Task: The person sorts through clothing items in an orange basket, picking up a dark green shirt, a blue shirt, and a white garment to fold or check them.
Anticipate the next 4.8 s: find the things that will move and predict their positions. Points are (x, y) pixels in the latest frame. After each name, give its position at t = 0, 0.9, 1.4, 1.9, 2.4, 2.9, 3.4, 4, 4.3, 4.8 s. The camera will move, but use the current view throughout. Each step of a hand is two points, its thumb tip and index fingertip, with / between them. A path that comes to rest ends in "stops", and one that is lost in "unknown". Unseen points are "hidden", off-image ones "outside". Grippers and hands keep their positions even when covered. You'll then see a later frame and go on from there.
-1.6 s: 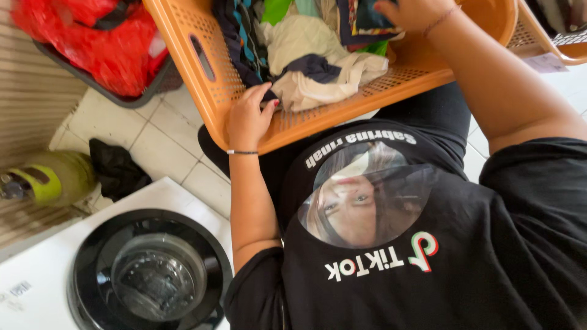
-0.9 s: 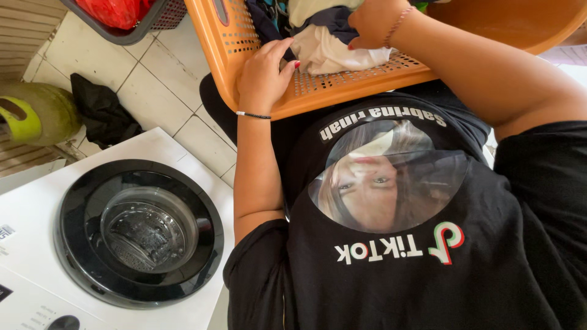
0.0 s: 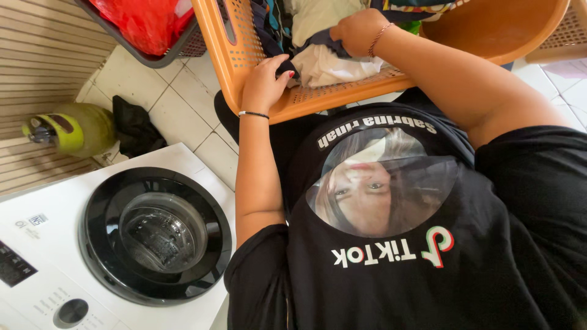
blue shirt with a printed graphic: (321, 42) (354, 5) (343, 6) (335, 24) (347, 36) (355, 56) (366, 65) (358, 64) (364, 63) (364, 65)
left hand: (291, 73)/(286, 55) (240, 16)/outside outside (302, 10)/outside (350, 61)/(358, 45) (337, 47)/(342, 45) (337, 62)/(349, 42) (343, 58)/(346, 44) (336, 62)/(341, 48) (347, 73)/(347, 54)

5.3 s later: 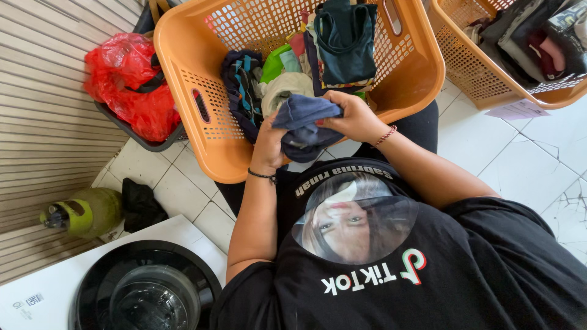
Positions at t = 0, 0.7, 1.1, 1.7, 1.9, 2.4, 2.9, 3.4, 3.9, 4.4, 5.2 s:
blue shirt with a printed graphic: (307, 122) (299, 116) (308, 110) (305, 108) (294, 120) (301, 107) (306, 97) (306, 100) (319, 82) (300, 96) (318, 94)
left hand: (292, 124)/(297, 108) (308, 128)/(306, 115) (287, 117)/(288, 112) (234, 102)/(241, 101) (227, 101)/(234, 99) (233, 101)/(238, 99) (266, 97)/(263, 78) (284, 55)/(265, 62) (279, 88)/(282, 81) (257, 80)/(265, 75) (312, 96)/(293, 97)
right hand: (319, 123)/(319, 111) (317, 120)/(318, 114) (369, 73)/(370, 74) (383, 72)/(386, 63) (363, 114)/(353, 92) (401, 51)/(410, 44) (402, 56)/(418, 40) (327, 77)/(320, 71) (348, 61)/(345, 64) (345, 68)/(350, 62) (332, 67)/(331, 73)

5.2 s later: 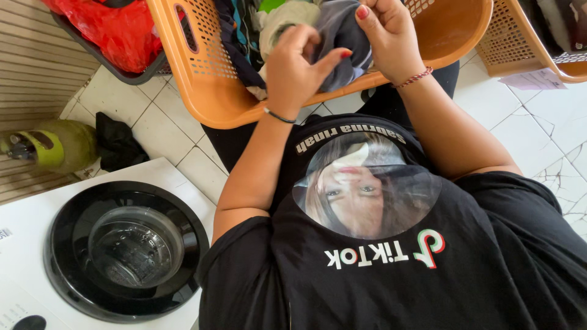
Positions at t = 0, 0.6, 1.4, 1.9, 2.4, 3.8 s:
blue shirt with a printed graphic: (339, 41) (324, 40) (322, 45) (331, 33) (342, 48) (314, 44)
left hand: (333, 43)/(309, 41) (307, 30)/(308, 39) (311, 41)/(317, 39) (336, 77)/(338, 70) (308, 49)/(313, 47) (320, 52)/(318, 25)
right hand: (360, 9)/(357, 16) (340, 54)/(332, 48) (333, 56)/(331, 40) (346, 54)/(336, 38) (357, 51)/(345, 37) (335, 46)/(332, 41)

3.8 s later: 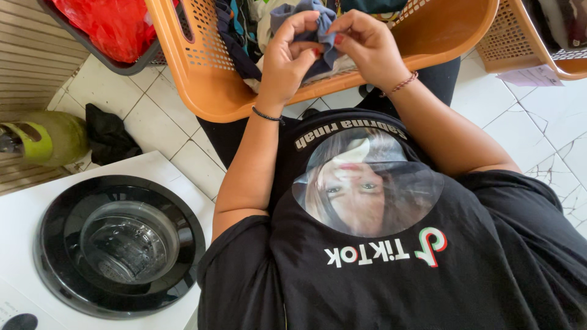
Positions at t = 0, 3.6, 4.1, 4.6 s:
blue shirt with a printed graphic: (314, 39) (343, 56) (306, 54) hidden
left hand: (319, 47)/(318, 19) (232, 80)/(233, 67) (278, 48)/(283, 31) (293, 31)/(279, 5)

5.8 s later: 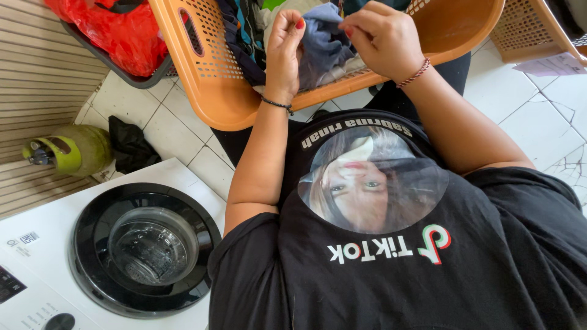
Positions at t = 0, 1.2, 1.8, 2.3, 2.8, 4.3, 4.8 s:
blue shirt with a printed graphic: (321, 44) (329, 41) (339, 65) (367, 15) (342, 57) (343, 65) (350, 57)
left hand: (302, 25)/(302, 24) (310, 28)/(308, 33) (333, 44)/(343, 21) (288, 32)/(284, 29) (310, 94)/(319, 81) (317, 73)/(304, 76) (310, 103)/(295, 88)
right hand: (352, 36)/(346, 34) (358, 23)/(358, 20) (375, 85)/(383, 82) (505, 12)/(499, 12) (427, 99)/(417, 99) (355, 106)/(359, 94) (425, 39)/(431, 40)

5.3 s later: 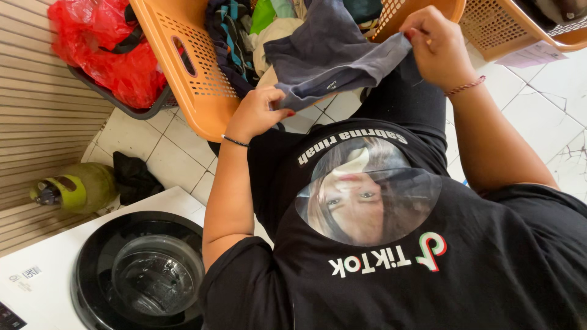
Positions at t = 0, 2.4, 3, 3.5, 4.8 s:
blue shirt with a printed graphic: (330, 55) (317, 3) outside (270, 15) (297, 94)
left hand: (290, 108)/(283, 99) (287, 75)/(267, 18) (280, 24)/(284, 19) (117, 24)/(127, 18) (213, 143)/(229, 140)
right hand: (414, 33)/(411, 34) (306, 64)/(312, 59) (354, 18)/(348, 1) unknown

